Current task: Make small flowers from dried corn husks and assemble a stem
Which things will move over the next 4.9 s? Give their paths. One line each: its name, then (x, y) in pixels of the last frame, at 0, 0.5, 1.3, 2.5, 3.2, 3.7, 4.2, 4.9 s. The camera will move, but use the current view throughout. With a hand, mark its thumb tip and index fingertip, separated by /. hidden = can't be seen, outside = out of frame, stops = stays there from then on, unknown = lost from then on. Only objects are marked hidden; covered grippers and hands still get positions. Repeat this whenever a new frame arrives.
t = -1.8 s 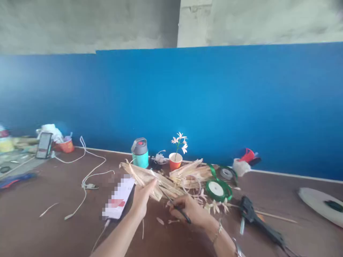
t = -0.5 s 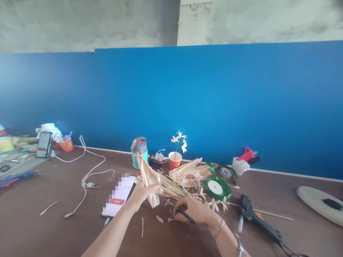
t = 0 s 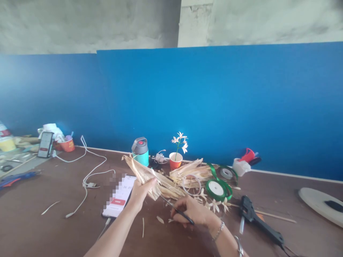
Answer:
right hand: (176, 220)/(173, 220) (177, 219)/(173, 219) (177, 216)/(173, 217) (176, 214)/(171, 215) (174, 213)/(170, 214) (174, 213)/(169, 214) (173, 213)/(169, 215) (177, 216)/(173, 216)

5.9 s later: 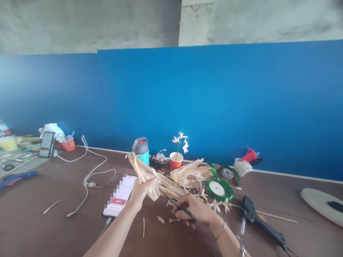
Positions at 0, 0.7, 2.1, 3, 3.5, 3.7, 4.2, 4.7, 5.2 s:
dried corn husk: (144, 174) (142, 173) (151, 180) (151, 180) (152, 180) (152, 180) (154, 183) (141, 177) (143, 178)
left hand: (157, 178)/(155, 177) (154, 177)/(152, 175) (164, 185)/(163, 181) (163, 184)/(162, 180) (163, 184)/(162, 179) (163, 185)/(163, 180) (163, 187)/(163, 182) (154, 177)/(155, 179) (155, 178)/(155, 182)
right hand: (177, 216)/(174, 216) (178, 217)/(175, 218) (177, 220)/(173, 222) (177, 219)/(172, 219) (179, 221)/(172, 220) (179, 222)/(172, 221) (180, 224)/(172, 222) (171, 219)/(168, 216) (171, 217)/(168, 214)

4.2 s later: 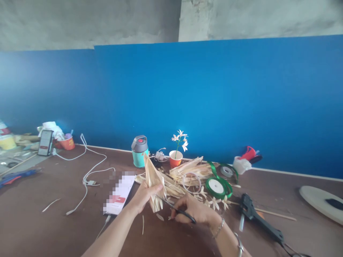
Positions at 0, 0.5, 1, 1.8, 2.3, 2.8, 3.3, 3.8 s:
dried corn husk: (153, 181) (140, 175) (142, 176) (145, 180) (144, 181) (145, 181) (147, 180) (148, 181)
black-handled scissors: (179, 210) (174, 207) stops
left hand: (163, 185)/(163, 181) (153, 175)/(154, 177) (154, 176)/(155, 180) (155, 178)/(153, 193) (152, 178)/(154, 193) (153, 179)/(157, 185) (158, 182)/(159, 187) (158, 181)/(159, 183)
right hand: (179, 221)/(172, 220) (170, 217)/(167, 214) (171, 215)/(168, 211) (168, 212)/(166, 210) (166, 211)/(165, 210) (168, 211)/(165, 210) (167, 207)/(167, 209) (169, 209)/(165, 206)

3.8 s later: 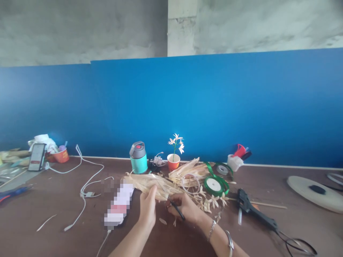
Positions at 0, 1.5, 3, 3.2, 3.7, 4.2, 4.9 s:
dried corn husk: (148, 186) (150, 188) (143, 176) (144, 177) (153, 183) (154, 183) (142, 179)
black-handled scissors: (176, 208) (177, 194) (177, 205) (177, 206) (177, 208) (177, 209) (176, 205)
left hand: (158, 184)/(159, 187) (163, 186)/(164, 185) (154, 181)/(153, 181) (155, 182)/(154, 181) (161, 187)/(160, 185) (163, 188)/(162, 185) (155, 179)/(154, 183)
right hand: (171, 212)/(167, 210) (173, 199)/(173, 190) (175, 215)/(172, 214) (175, 215)/(172, 215) (175, 219)/(172, 219) (178, 218)/(172, 219) (173, 216)/(170, 214)

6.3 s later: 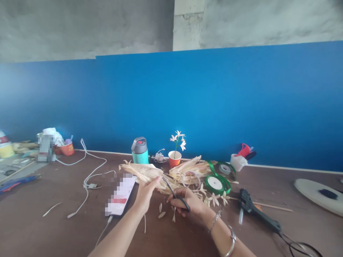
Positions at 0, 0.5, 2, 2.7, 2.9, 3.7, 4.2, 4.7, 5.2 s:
dried corn husk: (144, 173) (145, 173) (148, 174) (150, 175) (150, 175) (153, 175) stops
left hand: (160, 177)/(160, 175) (164, 181)/(165, 180) (163, 182)/(164, 184) (163, 183)/(164, 184) (163, 184)/(164, 185) (164, 186)/(165, 186) stops

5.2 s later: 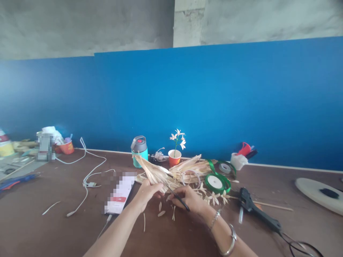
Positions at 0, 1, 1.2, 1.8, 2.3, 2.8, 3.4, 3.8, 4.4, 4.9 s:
left hand: (164, 185)/(164, 185) (163, 187)/(164, 188) (162, 186)/(164, 186) (163, 186)/(164, 185) (163, 185)/(162, 181) (159, 178)/(160, 178) (159, 177)/(159, 180) (159, 177)/(160, 180) (157, 175)/(156, 177) (157, 176)/(157, 177)
right hand: (174, 203)/(168, 202) (174, 204)/(168, 202) (176, 204)/(169, 202) (174, 203)/(168, 202) (176, 203)/(170, 202) (177, 204)/(172, 205) (177, 209)/(173, 209) (177, 209)/(173, 208) (174, 206)/(170, 204) (175, 206)/(169, 202)

